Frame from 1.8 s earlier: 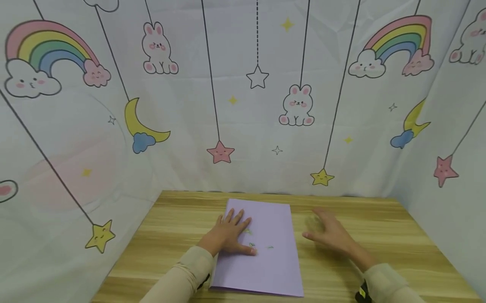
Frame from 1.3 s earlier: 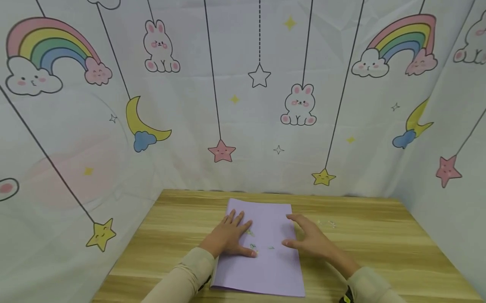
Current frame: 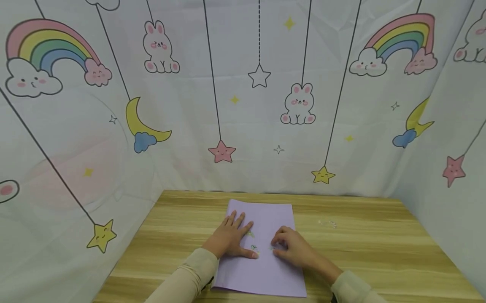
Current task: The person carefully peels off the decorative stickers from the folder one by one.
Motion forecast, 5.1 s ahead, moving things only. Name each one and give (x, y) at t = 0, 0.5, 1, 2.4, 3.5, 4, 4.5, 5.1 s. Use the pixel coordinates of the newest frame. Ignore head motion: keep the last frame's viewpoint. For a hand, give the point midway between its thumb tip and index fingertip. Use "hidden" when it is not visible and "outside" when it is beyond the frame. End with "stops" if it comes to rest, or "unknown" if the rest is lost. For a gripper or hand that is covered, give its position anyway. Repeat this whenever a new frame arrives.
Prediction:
small pale sticker with a green mark: (271, 248) (272, 249) (272, 248) (274, 248) (278, 250) (280, 249) (293, 238) (313, 227)
right hand: (268, 246) (268, 247) (269, 247) (270, 244) (275, 246) (278, 246) (289, 234) (307, 222)

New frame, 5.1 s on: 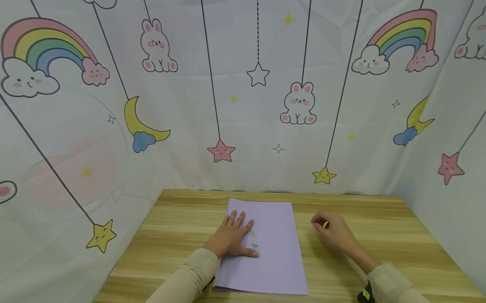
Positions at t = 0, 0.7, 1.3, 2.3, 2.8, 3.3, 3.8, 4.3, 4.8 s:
small pale sticker with a green mark: (313, 226) (332, 222) (346, 222) stops
right hand: (307, 221) (326, 218) (340, 218) (340, 223) (339, 223) (341, 223) (341, 222) (336, 217) (323, 214)

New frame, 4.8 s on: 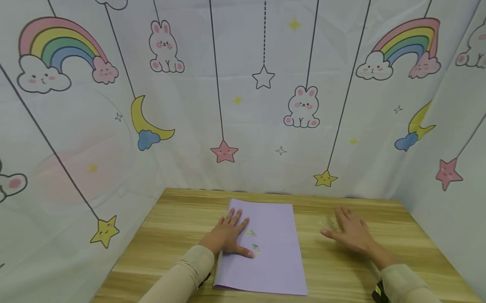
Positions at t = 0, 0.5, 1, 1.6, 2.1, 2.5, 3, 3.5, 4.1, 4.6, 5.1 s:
right hand: (324, 216) (313, 217) (300, 219) (294, 220) (282, 223) (274, 225) (262, 233) (254, 239) (253, 245) stops

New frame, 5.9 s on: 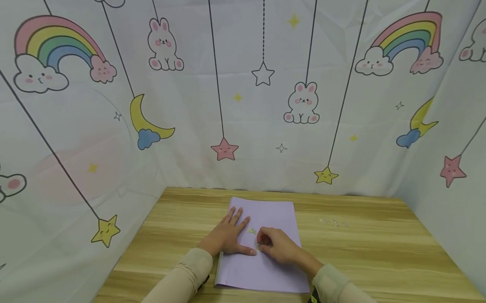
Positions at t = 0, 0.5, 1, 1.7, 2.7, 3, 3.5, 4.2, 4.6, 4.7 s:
teal and yellow sticker: (258, 247) (259, 247) (261, 247) (270, 240) (294, 228) (305, 229) (322, 228) (342, 228) (347, 225) (349, 224)
right hand: (255, 243) (256, 242) (258, 241) (268, 234) (291, 224) (300, 225) (317, 224) (335, 223) (340, 220) (342, 219)

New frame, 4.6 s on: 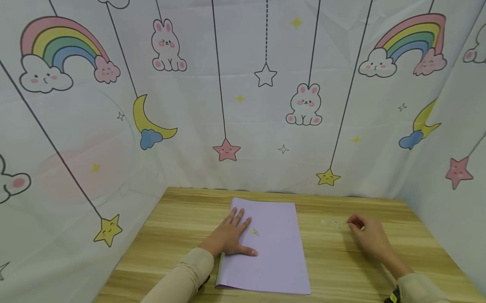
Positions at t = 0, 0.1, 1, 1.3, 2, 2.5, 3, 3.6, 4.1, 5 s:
teal and yellow sticker: (349, 226) (352, 225) (361, 227) (360, 228) (357, 230) (357, 230) hidden hidden hidden (357, 226)
right hand: (342, 222) (345, 221) (354, 223) (354, 224) (353, 229) (354, 228) (344, 214) (326, 212) (313, 211) (279, 209)

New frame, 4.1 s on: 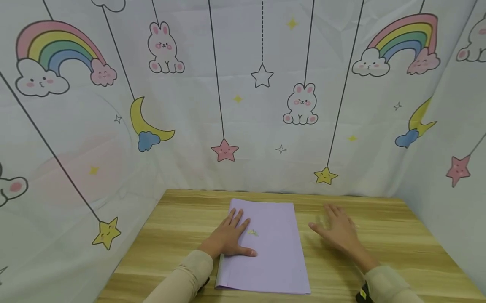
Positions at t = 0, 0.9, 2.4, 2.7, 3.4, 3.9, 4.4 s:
right hand: (312, 212) (277, 210) (251, 228) stops

